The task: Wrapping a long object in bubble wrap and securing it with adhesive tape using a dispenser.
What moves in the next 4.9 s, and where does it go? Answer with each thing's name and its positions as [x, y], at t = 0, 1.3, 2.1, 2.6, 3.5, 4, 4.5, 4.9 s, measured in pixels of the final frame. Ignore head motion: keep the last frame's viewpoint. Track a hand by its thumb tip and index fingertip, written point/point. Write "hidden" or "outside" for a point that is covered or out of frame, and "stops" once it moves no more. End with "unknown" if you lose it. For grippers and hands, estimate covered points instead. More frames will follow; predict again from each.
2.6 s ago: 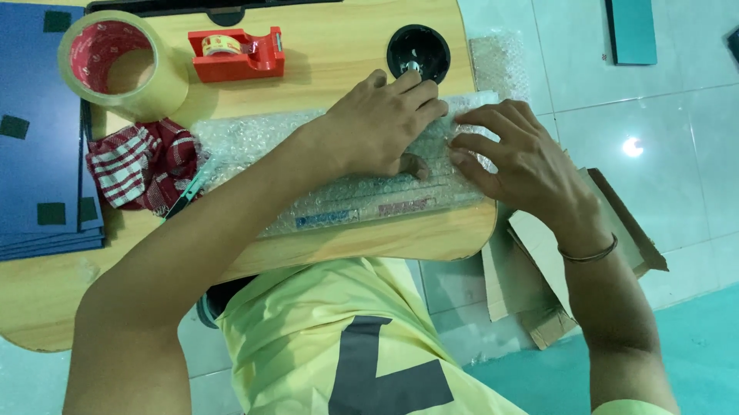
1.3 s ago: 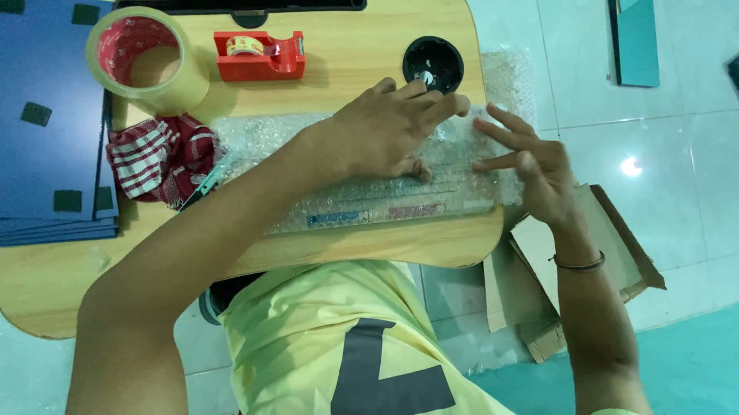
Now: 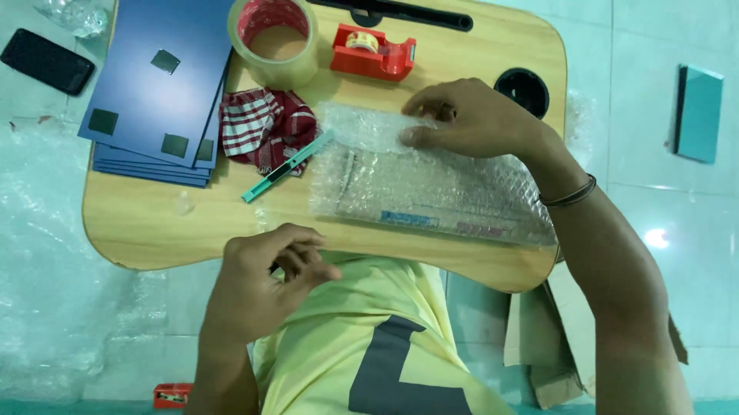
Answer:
bubble-wrapped flat cardboard package: [433, 179] [489, 180] [511, 196] [514, 216] [504, 236] stops
left hand: [343, 278]/[325, 249] [443, 128]/[462, 122] [476, 135]/[492, 107] [464, 173]/[496, 144] [421, 190]/[493, 179] [436, 191]/[482, 182] [474, 188]/[486, 182] [478, 188]/[480, 127]
right hand: [407, 141]/[414, 113] [547, 118]/[531, 116] [588, 136]/[573, 118] [589, 154]/[576, 157] [554, 247]/[545, 198] [561, 206]/[537, 196] [556, 215]/[545, 203] [567, 215]/[543, 168]

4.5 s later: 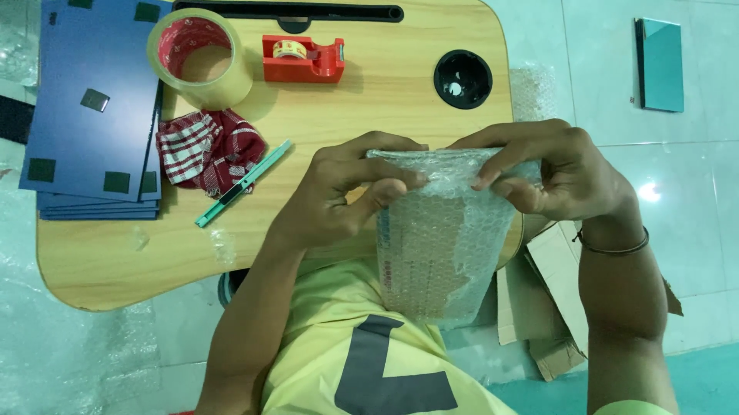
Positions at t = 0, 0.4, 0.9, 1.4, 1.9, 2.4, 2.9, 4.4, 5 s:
bubble-wrapped flat cardboard package: [446, 233] [447, 231] [446, 236] [449, 241] [452, 241] [447, 240] [453, 245] [444, 259] [446, 248]
red tape dispenser: [303, 60] [303, 60] [303, 60] [303, 60] [303, 60] [303, 60] [303, 60] [427, 205] [427, 202]
left hand: [406, 192]/[419, 182] [412, 189]/[403, 128] [415, 187]/[429, 149] [404, 200]/[439, 186] [408, 200]/[440, 189] [423, 197]/[422, 118] [301, 98]/[296, 12] [401, 236]/[424, 187] [406, 231]/[423, 183]
right hand: [498, 202]/[488, 190] [509, 200]/[478, 155] [487, 197]/[458, 176] [525, 168]/[494, 209] [471, 180]/[463, 160] [463, 183]/[442, 138] [465, 187]/[449, 136] [460, 245]/[471, 216] [505, 246]/[530, 258]

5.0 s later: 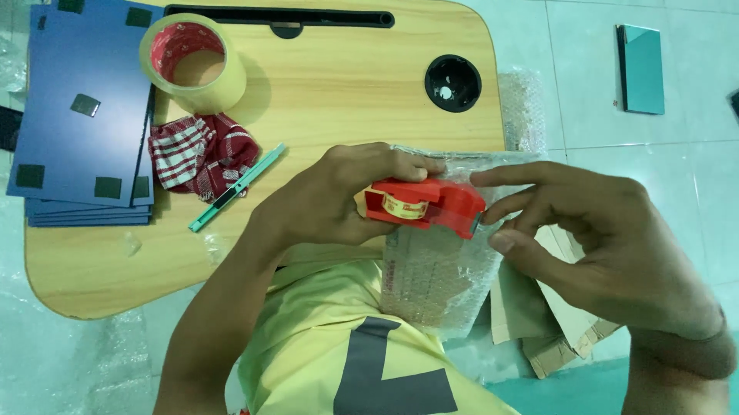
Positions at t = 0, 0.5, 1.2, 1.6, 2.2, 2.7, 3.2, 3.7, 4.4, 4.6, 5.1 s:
left hand: [403, 233]/[420, 185] [400, 236]/[417, 189] [405, 233]/[424, 186] [401, 237]/[424, 187] [394, 223]/[416, 178] [394, 223]/[413, 178] [390, 229]/[417, 180] [386, 223]/[419, 173] [413, 246]/[424, 178] [414, 213]/[420, 179] [394, 210]/[415, 177]
right hand: [503, 248]/[528, 261] [490, 246]/[518, 253] [480, 242]/[509, 253] [475, 237]/[505, 251] [475, 210]/[505, 231] [500, 223]/[519, 239] [491, 221]/[523, 223] [499, 237]/[528, 230] [487, 225]/[528, 226] [493, 225]/[527, 224] [481, 229]/[517, 236]

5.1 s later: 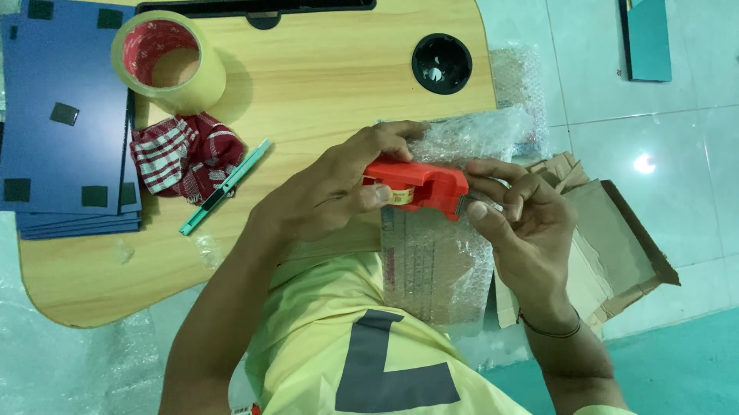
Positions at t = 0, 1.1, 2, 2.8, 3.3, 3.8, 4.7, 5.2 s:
red tape dispenser: [415, 189] [414, 189] [414, 190] [416, 191] [418, 189] [415, 187] [408, 181] [344, 24]
left hand: [383, 201]/[405, 165] [375, 198]/[404, 166] [406, 201]/[404, 167] [408, 206]/[405, 169] [406, 200]/[408, 167] [403, 210]/[405, 160] [394, 215]/[401, 162] [353, 47]/[311, 13]
right hand: [476, 216]/[513, 221] [463, 216]/[495, 222] [464, 221]/[493, 221] [468, 218]/[506, 227] [469, 215]/[510, 226] [504, 219]/[518, 219] [478, 183]/[559, 114] [473, 179]/[529, 104]

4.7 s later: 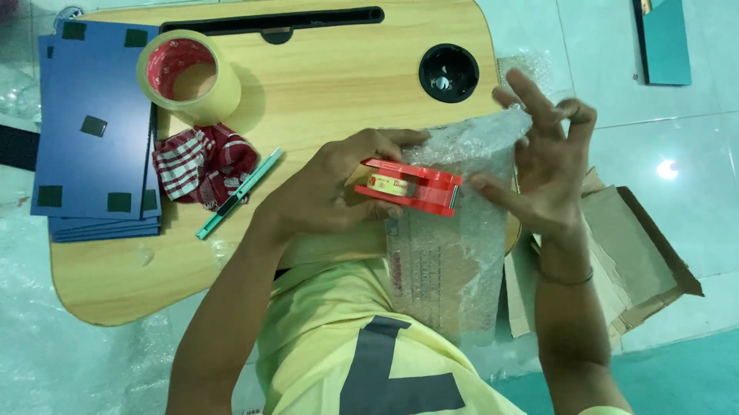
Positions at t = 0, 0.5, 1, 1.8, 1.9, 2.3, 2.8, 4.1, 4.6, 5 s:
red tape dispenser: [409, 187] [349, 41] [344, 82] stops
left hand: [396, 220]/[401, 168] [356, 63]/[317, 33] [433, 61]/[415, 25] [370, 122]/[365, 100] [366, 157]/[364, 128] [396, 231]/[407, 148] [394, 241]/[412, 162] [391, 196]/[395, 169] [398, 197]/[412, 178] [395, 200]/[407, 173]
right hand: [480, 188]/[554, 119] [475, 184]/[524, 111] [471, 184]/[513, 116] [480, 185]/[483, 112] [483, 187]/[468, 117] [489, 191]/[429, 144] [487, 195]/[436, 145] [452, 194]/[425, 147] [453, 196]/[425, 143] [456, 192]/[429, 149]

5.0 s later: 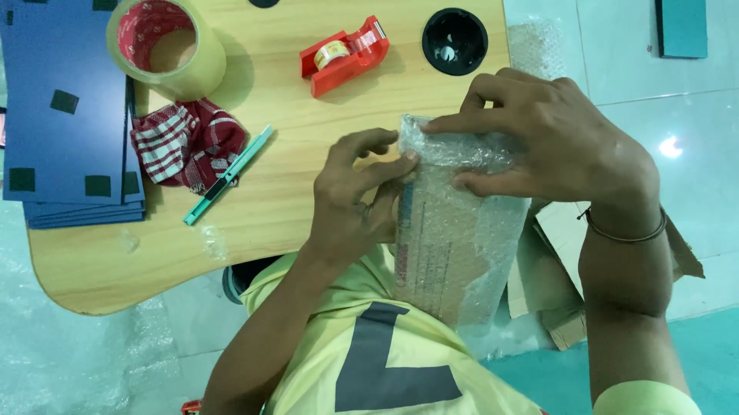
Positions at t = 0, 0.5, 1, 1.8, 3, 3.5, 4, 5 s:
red tape dispenser: [344, 58] [344, 58] [344, 58] [344, 58] [348, 68] [358, 82] [359, 83] [349, 73]
left hand: [401, 186]/[415, 158] [410, 176]/[407, 185] [419, 175]/[399, 123] [409, 193]/[405, 119] [337, 98]/[334, 40] [313, 112]/[344, 58] [322, 110]/[348, 57] [334, 107]/[331, 44]
right hand: [466, 179]/[439, 132] [471, 187]/[443, 117] [466, 188]/[437, 106] [508, 206]/[522, 39] [474, 105]/[492, 41] [388, 99]/[395, 61] [383, 106]/[396, 84] [413, 37]/[386, 43]

